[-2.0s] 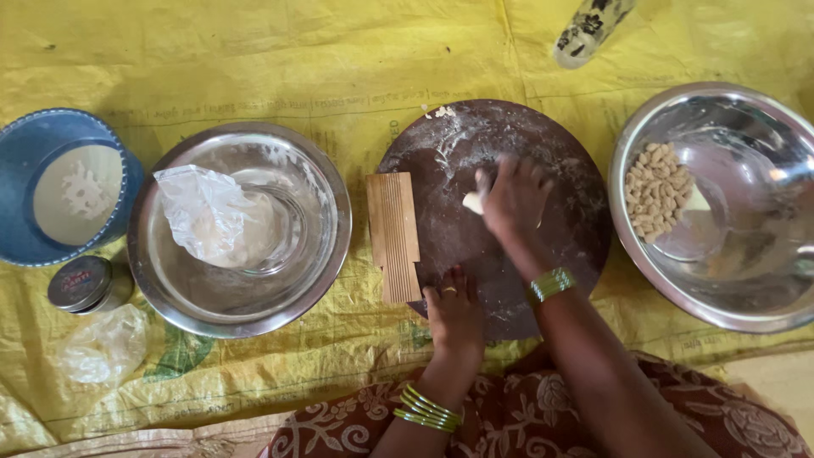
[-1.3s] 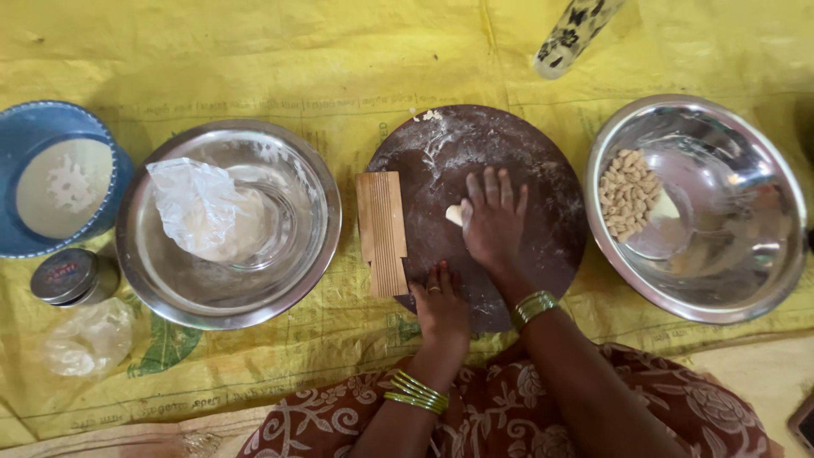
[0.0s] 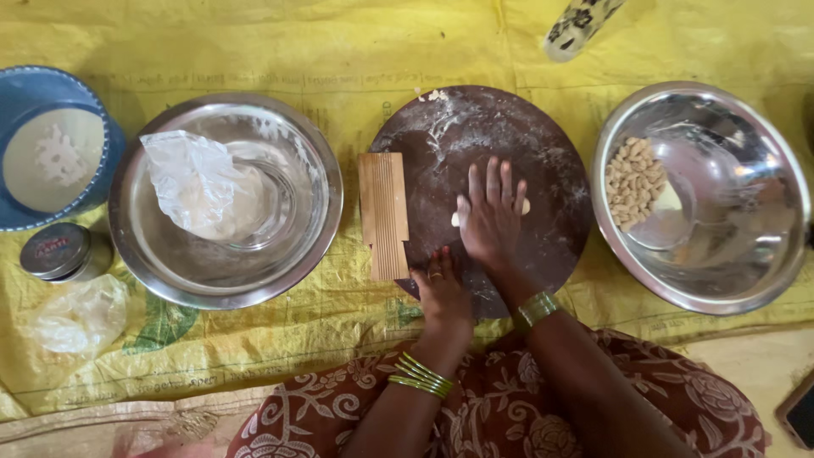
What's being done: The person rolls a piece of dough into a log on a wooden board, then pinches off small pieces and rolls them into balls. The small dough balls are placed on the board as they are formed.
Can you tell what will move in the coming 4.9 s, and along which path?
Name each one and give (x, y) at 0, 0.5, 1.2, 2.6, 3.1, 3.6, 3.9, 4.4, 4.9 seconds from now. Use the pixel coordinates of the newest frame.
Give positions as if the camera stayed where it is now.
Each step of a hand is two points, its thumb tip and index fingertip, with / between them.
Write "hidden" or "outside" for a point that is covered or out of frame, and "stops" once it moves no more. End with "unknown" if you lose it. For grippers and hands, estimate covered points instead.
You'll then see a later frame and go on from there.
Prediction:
pale dough log: (491, 212) (488, 177) (484, 202) (479, 167) (473, 172) (475, 159) (474, 158) (474, 199) (477, 227)
left hand: (447, 313)/(465, 269) (459, 311)/(457, 256) (469, 310)/(459, 268) (468, 304)/(459, 253) (476, 294)/(459, 254) (467, 310)/(455, 260) (468, 300)/(455, 249) (451, 251)/(450, 244) (452, 171)/(466, 156)
right hand: (459, 200)/(475, 166) (454, 157)/(473, 123) (455, 233)/(460, 197) (424, 152)/(449, 118) (444, 180)/(461, 143) (438, 132)/(453, 106) (441, 131)/(457, 106) (452, 215)/(457, 193) (484, 220)/(476, 200)

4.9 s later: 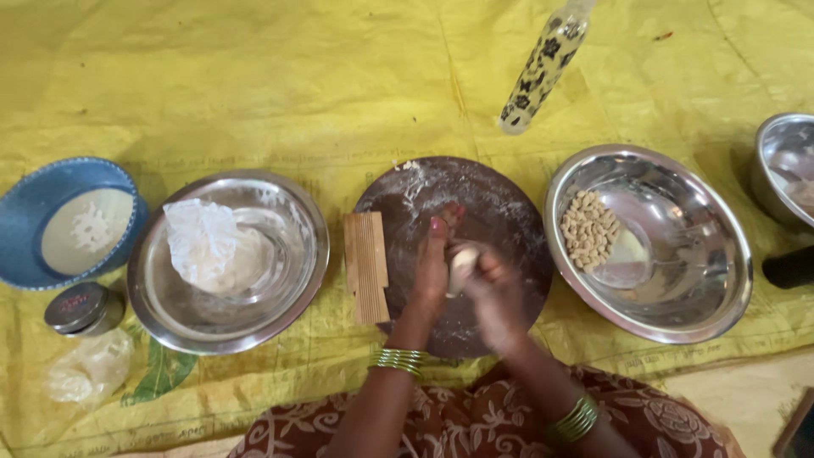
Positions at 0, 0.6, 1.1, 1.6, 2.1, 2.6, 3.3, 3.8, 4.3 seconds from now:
pale dough log: (460, 268) (514, 264) (504, 276) (435, 300) (573, 325) (545, 307) (502, 275) (485, 309) (497, 305)
left hand: (434, 218)/(451, 204) (523, 270)/(505, 232) (480, 249)/(498, 238) (411, 216)/(405, 200) (564, 373)/(578, 362) (469, 289)/(514, 273) (491, 251)/(513, 275) (517, 294)/(520, 308) (519, 302)/(528, 308)
right hand: (464, 261)/(459, 244) (550, 235)/(510, 208) (559, 251)/(502, 219) (492, 314)/(452, 285) (584, 245)/(525, 210) (547, 242)/(491, 213) (543, 270)/(539, 241) (517, 302)/(520, 288) (579, 291)/(580, 285)

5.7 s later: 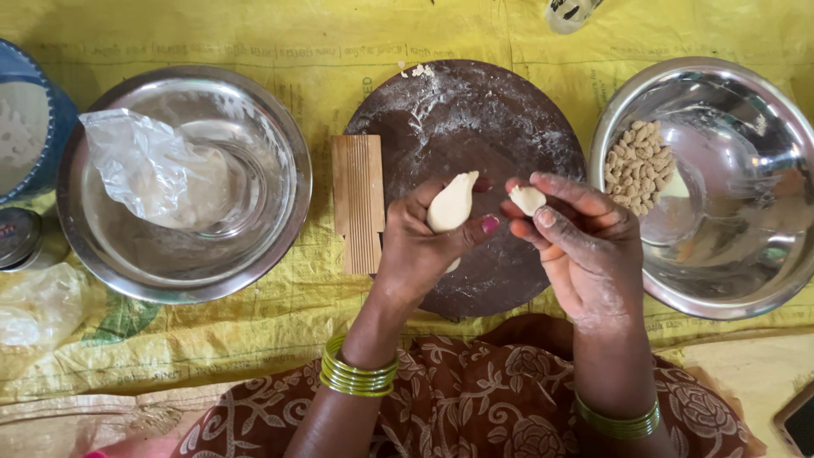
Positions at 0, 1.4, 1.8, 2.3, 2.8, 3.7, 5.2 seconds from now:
pale dough log: (449, 220) (409, 209) (428, 221) (431, 221) (431, 226) stops
small dough ball: (528, 198) (483, 252) (521, 215) (524, 204) (521, 201) (517, 197) hidden
left hand: (492, 223)/(483, 187) (431, 175)/(434, 177) (450, 184)/(449, 184) (459, 188)/(460, 189) (456, 192)/(457, 193) (459, 192)/(461, 199) (460, 191)/(462, 198)
right hand: (546, 213)/(546, 179) (501, 249)/(502, 234) (528, 232)/(529, 192) (547, 200)/(524, 182) (561, 199)/(542, 192) (547, 204)/(530, 187) (530, 211)/(530, 197)

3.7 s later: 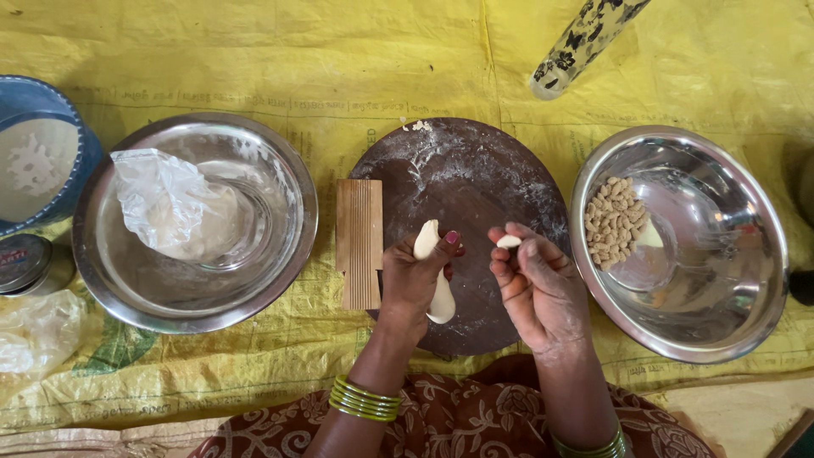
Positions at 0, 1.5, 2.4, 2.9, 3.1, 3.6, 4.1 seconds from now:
pale dough log: (434, 271) (435, 270) (437, 272) (438, 273) (438, 272) (441, 285) (462, 297)
small dough ball: (509, 242) hidden (496, 239) (490, 214) (488, 205) stops
left hand: (457, 237)/(458, 243) (458, 236)/(458, 243) (461, 240)/(462, 244) (459, 242)/(458, 248) (461, 242)/(460, 245) (476, 258)/(461, 254) (508, 287)/(497, 265)
right hand: (533, 249)/(519, 234) (519, 255)/(518, 243) (518, 239)/(503, 221) (499, 257)/(500, 254) (533, 229)/(532, 219) (469, 280)/(464, 255) (540, 233)/(539, 231)

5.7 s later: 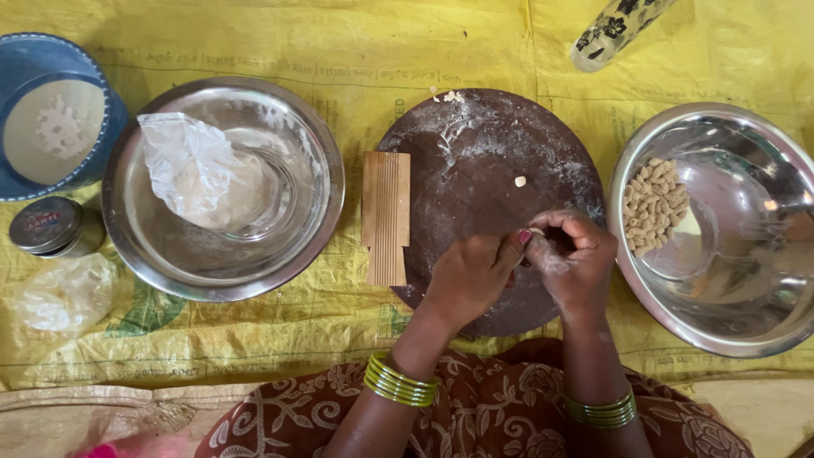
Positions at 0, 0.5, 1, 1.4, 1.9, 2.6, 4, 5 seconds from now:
pale dough log: (486, 275) (494, 270) (486, 250) (488, 251) (475, 246) (480, 251) (456, 248) (462, 251)
small dough ball: hidden (555, 210) (532, 225) (523, 239) (517, 234) (521, 229) (580, 208) hidden
left hand: (518, 235)/(513, 270) (515, 246)/(508, 271) (505, 242)/(500, 201) (527, 249)/(526, 218) (503, 231)/(506, 235) (513, 237)/(527, 215) (474, 212)/(480, 212) (486, 223)/(487, 218)
right hand: (534, 233)/(537, 231) (558, 215)/(558, 202) (539, 224)/(541, 222) (539, 237)/(532, 232) (504, 249)/(512, 216) (534, 229)/(519, 235) (592, 204)/(575, 200) (577, 201)/(576, 196)

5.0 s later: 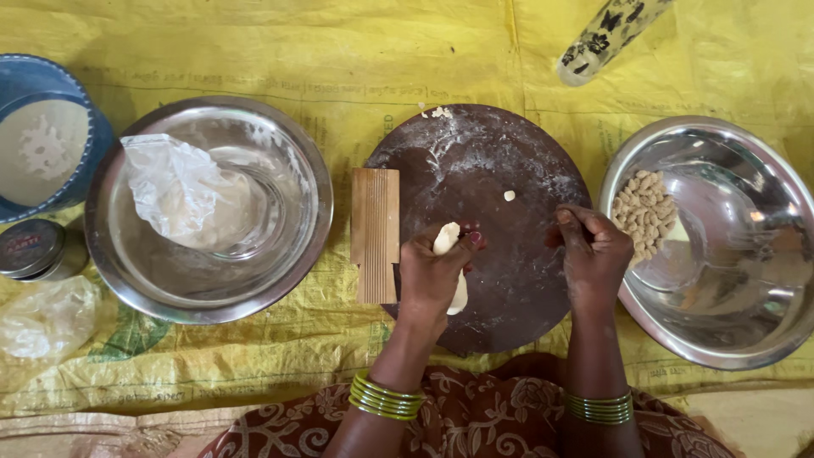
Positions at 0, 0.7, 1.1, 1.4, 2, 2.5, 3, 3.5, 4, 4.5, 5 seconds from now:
pale dough log: (452, 267) (451, 270) (453, 277) (464, 287) (469, 303) (477, 301) (474, 314) (462, 267) (470, 275) (451, 258) (485, 283)
small dough piece: hidden hidden hidden hidden hidden hidden (545, 301) (529, 248) (520, 257) (484, 225) (501, 226)
left hand: (474, 239)/(475, 234) (474, 236)/(471, 246) (477, 235)/(466, 236) (450, 222)/(431, 231) (486, 240)/(461, 255) (518, 264)/(506, 253) (518, 275)/(528, 274) (505, 258)/(507, 244) (513, 264)/(525, 244) (471, 231)/(480, 214) (489, 287)/(504, 227)
right hand: (564, 214)/(563, 209) (525, 232)/(526, 221) (487, 250)/(487, 243) (506, 244)/(503, 237) (488, 281)/(486, 269) (512, 278)/(515, 272) (543, 299)/(539, 293) (544, 251)/(537, 241) (530, 259)/(525, 248) (507, 263)/(483, 233) (511, 233)/(503, 221)

